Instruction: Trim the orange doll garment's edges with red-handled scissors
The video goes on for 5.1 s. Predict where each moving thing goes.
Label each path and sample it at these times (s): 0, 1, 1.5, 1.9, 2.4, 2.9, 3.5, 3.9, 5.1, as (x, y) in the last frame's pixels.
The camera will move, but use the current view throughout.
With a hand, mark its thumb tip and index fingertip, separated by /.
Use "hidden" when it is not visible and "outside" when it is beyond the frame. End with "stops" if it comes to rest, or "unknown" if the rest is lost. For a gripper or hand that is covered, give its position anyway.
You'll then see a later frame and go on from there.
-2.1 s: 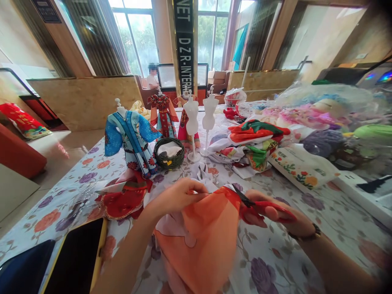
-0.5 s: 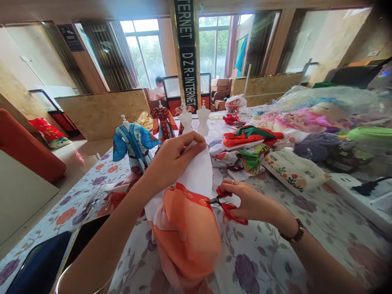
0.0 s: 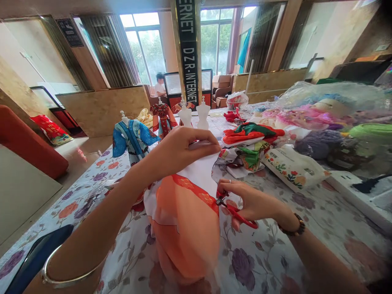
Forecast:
red-handled scissors: (227, 205) (232, 202) (232, 198) (231, 200) (230, 200) (226, 204) (223, 205) (223, 207) (220, 205)
left hand: (220, 147)/(220, 152) (205, 159)/(204, 162) (206, 185)/(208, 176) (209, 188)/(215, 188) (216, 195)/(211, 192) (211, 198)/(207, 193) (209, 197)/(207, 196) stops
right hand: (224, 218)/(222, 203) (235, 202)/(230, 221) (234, 196)/(226, 215) (232, 200)/(223, 213) (230, 197)/(224, 216) (226, 201)/(210, 204) (221, 202)/(207, 208) (223, 207)/(208, 211) (221, 202)/(223, 220)

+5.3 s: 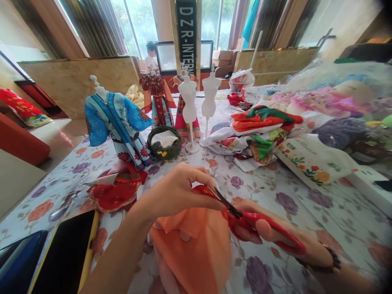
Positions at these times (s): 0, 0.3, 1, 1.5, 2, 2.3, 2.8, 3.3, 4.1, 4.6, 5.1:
left hand: (227, 210)/(223, 207) (226, 211)/(224, 206) (223, 212)/(215, 195) (223, 207)/(218, 203) (222, 208)/(219, 204) (222, 208)/(219, 205) (222, 207)/(218, 203) (223, 209)/(217, 204) (220, 207)/(217, 202) (216, 203)/(216, 200) (217, 203)/(217, 204)
right hand: (258, 224)/(252, 236) (256, 223)/(256, 233) (248, 216)/(230, 225) (248, 218)/(233, 230) (252, 217)/(233, 225) (252, 220)/(228, 226) (249, 221)/(234, 228) (250, 223)/(237, 237) (248, 222)/(242, 232) (255, 222)/(240, 233) (254, 220)/(233, 225)

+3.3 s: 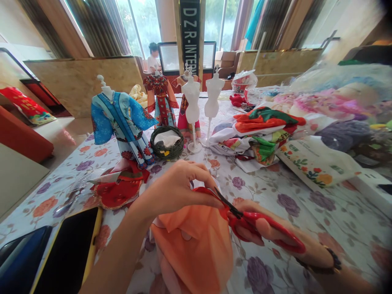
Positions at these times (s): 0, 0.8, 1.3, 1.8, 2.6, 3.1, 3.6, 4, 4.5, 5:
red-handled scissors: (246, 220) (245, 219) (248, 219) (249, 220) (248, 223) (242, 220) (246, 221) (248, 217) (251, 211) (250, 215)
left hand: (226, 208)/(219, 203) (223, 206)/(220, 201) (218, 202)/(219, 199) (220, 202)/(220, 203) (221, 203)/(219, 204) (220, 203)/(216, 207) (221, 208)/(224, 207) (225, 210)/(226, 202) (214, 194)/(213, 186) (215, 188)/(219, 188)
right hand: (252, 222)/(239, 237) (251, 221)/(244, 231) (258, 221)/(242, 232) (256, 219)/(235, 224) (255, 228)/(258, 241) (236, 236)/(243, 243) (244, 229)/(247, 236) (251, 218)/(260, 244) (258, 209)/(252, 229) (253, 224)/(255, 231)

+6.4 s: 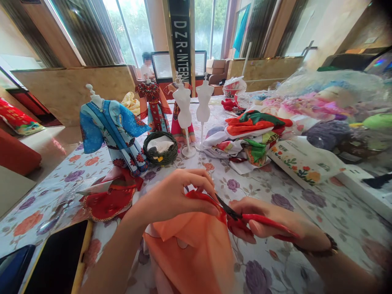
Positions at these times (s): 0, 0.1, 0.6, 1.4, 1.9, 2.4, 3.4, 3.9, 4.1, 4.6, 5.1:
red-handled scissors: (244, 219) (243, 219) (244, 223) (242, 225) (240, 223) (236, 222) (240, 224) (242, 224) stops
orange doll garment with red and white edging: (192, 241) (192, 241) (190, 241) (187, 242) (188, 241) (184, 235) (188, 242) stops
left hand: (221, 213)/(217, 208) (221, 214)/(217, 209) (219, 214)/(216, 210) (217, 212)/(214, 208) (216, 211)/(214, 208) (213, 220)/(210, 209) (220, 217)/(218, 213) (219, 217)/(216, 213) (218, 216)/(217, 213) (219, 218)/(218, 217) (220, 217)/(216, 217)
right hand: (250, 223)/(256, 235) (247, 223)/(255, 235) (246, 227)/(225, 226) (236, 226)/(229, 232) (227, 228)/(243, 236) (230, 226)/(250, 240) (239, 239)/(245, 244) (241, 229)/(230, 234) (240, 228)/(226, 230) (244, 228)/(226, 237) (245, 228)/(240, 246)

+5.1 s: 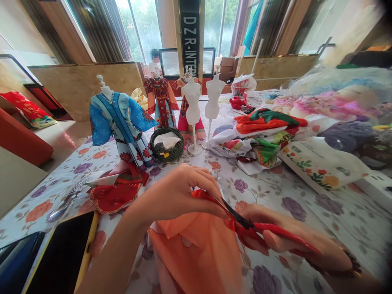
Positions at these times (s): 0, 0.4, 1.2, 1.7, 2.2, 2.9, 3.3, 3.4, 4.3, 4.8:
right hand: (261, 231)/(251, 249) (252, 230)/(253, 251) (256, 230)/(251, 248) (253, 228)/(241, 235) (255, 231)/(238, 236) (253, 232)/(241, 238) (253, 231)/(247, 242) (255, 232)/(253, 244) (245, 235)/(254, 251) (257, 240)/(267, 254)

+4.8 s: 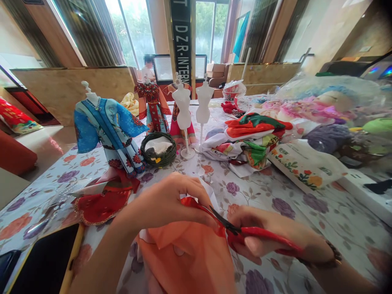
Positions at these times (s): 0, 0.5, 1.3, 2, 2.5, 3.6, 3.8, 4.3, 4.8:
left hand: (218, 225)/(215, 223) (216, 219)/(215, 217) (214, 212)/(214, 210) (217, 202)/(212, 206) (221, 204)/(211, 207) (213, 200)/(209, 204) (214, 201)/(209, 206) (212, 200)/(212, 206) (212, 201)/(212, 208)
right hand: (244, 248)/(257, 260) (244, 236)/(259, 260) (240, 225)/(229, 242) (249, 225)/(237, 247) (246, 229)/(247, 248) unknown

